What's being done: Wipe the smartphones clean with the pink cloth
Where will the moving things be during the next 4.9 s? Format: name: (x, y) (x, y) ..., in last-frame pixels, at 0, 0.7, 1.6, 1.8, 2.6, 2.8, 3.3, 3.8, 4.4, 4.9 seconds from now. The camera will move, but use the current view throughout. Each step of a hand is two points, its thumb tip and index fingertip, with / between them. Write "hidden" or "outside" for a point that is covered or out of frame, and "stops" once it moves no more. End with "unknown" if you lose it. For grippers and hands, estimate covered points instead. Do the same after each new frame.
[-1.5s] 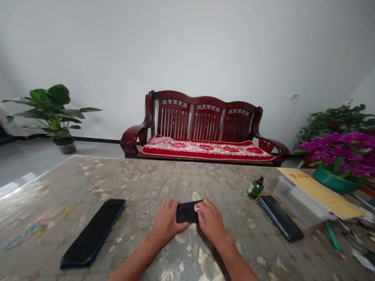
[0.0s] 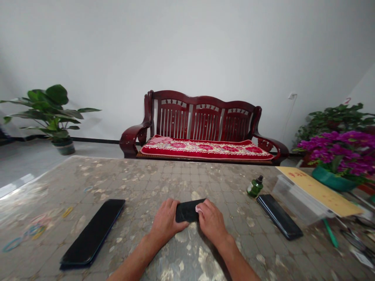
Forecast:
rose-gold smartphone: (190, 211) (190, 209) (189, 209) (190, 209) (189, 209) (190, 209) (190, 209) (189, 209) (190, 209) (195, 204)
small pink cloth: (198, 208) (204, 205) (199, 201) (197, 201) (201, 197) (197, 200) (196, 201) (195, 205) (196, 205) (213, 199)
left hand: (183, 221)/(181, 206) (183, 220)/(180, 204) (183, 221)/(181, 205) (183, 220)/(181, 205) (182, 220)/(181, 205) (183, 220)/(181, 205) (182, 220)/(181, 205) (182, 220)/(182, 204) (183, 222)/(182, 206) (184, 213)/(182, 209)
right hand: (203, 209)/(198, 210) (206, 207)/(201, 209) (201, 204)/(195, 206) (200, 204)/(194, 206) (200, 205)/(192, 203) (198, 207)/(190, 204) (197, 208)/(189, 206) (198, 211)/(188, 209) (199, 210)/(191, 209) (211, 195)/(210, 193)

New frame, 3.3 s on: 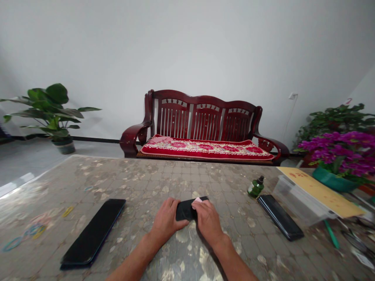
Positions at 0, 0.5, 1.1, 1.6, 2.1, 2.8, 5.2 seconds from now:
rose-gold smartphone: (190, 209) (190, 209) (190, 209) (195, 204) (196, 202) (198, 201) (182, 198)
small pink cloth: (197, 201) (196, 205) (196, 205) (213, 199) (215, 194) (215, 197) (197, 196)
left hand: (183, 220)/(181, 205) (183, 220)/(182, 204) (183, 222)/(183, 206) (184, 213)/(182, 209) (181, 207)/(180, 207) (186, 207)/(183, 212) (172, 195)/(182, 184)
right hand: (198, 209)/(190, 206) (198, 211)/(189, 209) (200, 210)/(191, 209) (212, 195)/(211, 193) (217, 192)/(214, 189) (218, 192)/(215, 189) (200, 212)/(192, 205)

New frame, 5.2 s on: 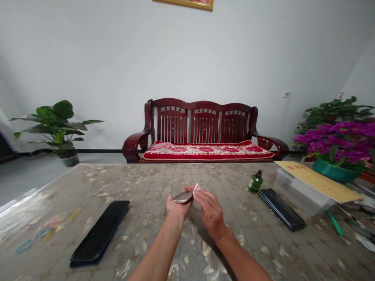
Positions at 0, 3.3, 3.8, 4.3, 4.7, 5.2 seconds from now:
rose-gold smartphone: (183, 197) (194, 211) stops
small pink cloth: (196, 190) (196, 200) (197, 204) (194, 205) stops
left hand: (173, 194)/(183, 183) (190, 191)/(188, 186) (189, 219)/(192, 207) (186, 203)/(186, 196) (191, 200)/(189, 197) (190, 201)/(189, 202)
right hand: (200, 205)/(192, 197) (200, 199)/(199, 192) (201, 204)/(194, 198) (197, 203)/(195, 191) (194, 205)/(193, 192) (196, 202)/(197, 198)

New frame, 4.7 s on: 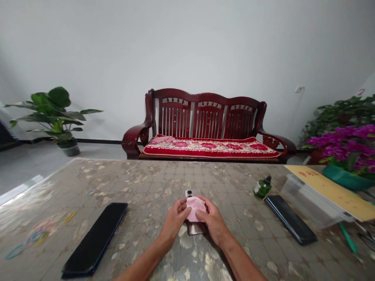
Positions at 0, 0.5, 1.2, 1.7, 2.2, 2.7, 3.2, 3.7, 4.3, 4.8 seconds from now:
small pink cloth: (195, 208) (196, 210) (195, 214) (196, 214) (197, 212) (193, 206) (204, 201) (199, 206) (197, 196) (195, 191)
left hand: (194, 208)/(191, 201) (193, 208)/(192, 208) (190, 210)/(188, 213) (196, 215)/(193, 209) (190, 215)/(191, 216) (186, 214)/(190, 217) (185, 220)/(192, 223) (187, 220)/(192, 218) (194, 234)/(195, 219) (194, 232)/(196, 218)
right hand: (197, 214)/(196, 197) (199, 210)/(200, 204) (202, 209)/(201, 203) (204, 206)/(201, 200) (201, 209)/(199, 211) (199, 207)/(196, 213) (207, 201)/(203, 199) (203, 211)/(197, 212) (201, 200)/(194, 201) (198, 194)/(192, 196)

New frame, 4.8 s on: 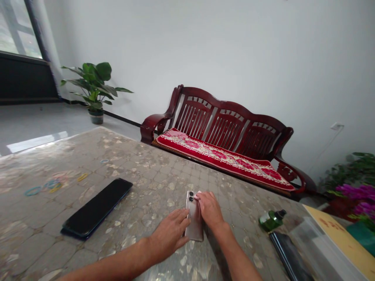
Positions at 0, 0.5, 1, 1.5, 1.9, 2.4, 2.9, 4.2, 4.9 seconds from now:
left hand: (187, 238)/(192, 225) (186, 238)/(192, 226) (185, 238)/(192, 227) (185, 238)/(193, 226) (185, 236)/(194, 227) (185, 235)/(193, 230) (185, 234)/(195, 227) (187, 234)/(195, 230) (189, 234)/(195, 233)
right hand: (201, 200)/(194, 200) (200, 200)/(193, 200) (199, 200)/(193, 200) (199, 198)/(193, 199) (201, 195)/(195, 195) (197, 190)/(192, 193) (194, 201)/(189, 204) (199, 201)/(195, 205) (201, 204)/(196, 205)

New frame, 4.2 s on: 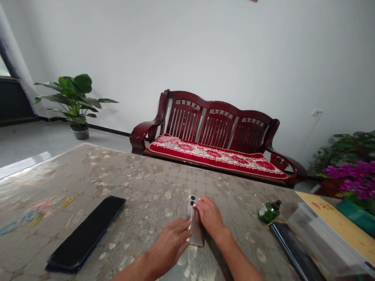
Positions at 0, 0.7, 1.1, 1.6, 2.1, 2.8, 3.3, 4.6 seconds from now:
small pink cloth: (196, 204) (198, 208) (200, 210) (197, 213) (199, 211) (202, 207) (199, 216) (197, 210)
right hand: (198, 205)/(194, 210) (200, 208)/(195, 210) (201, 211)/(198, 213) (199, 214)/(198, 219) (200, 210)/(202, 207) (204, 210)/(201, 207) (203, 221)/(196, 219) (201, 212)/(195, 212)

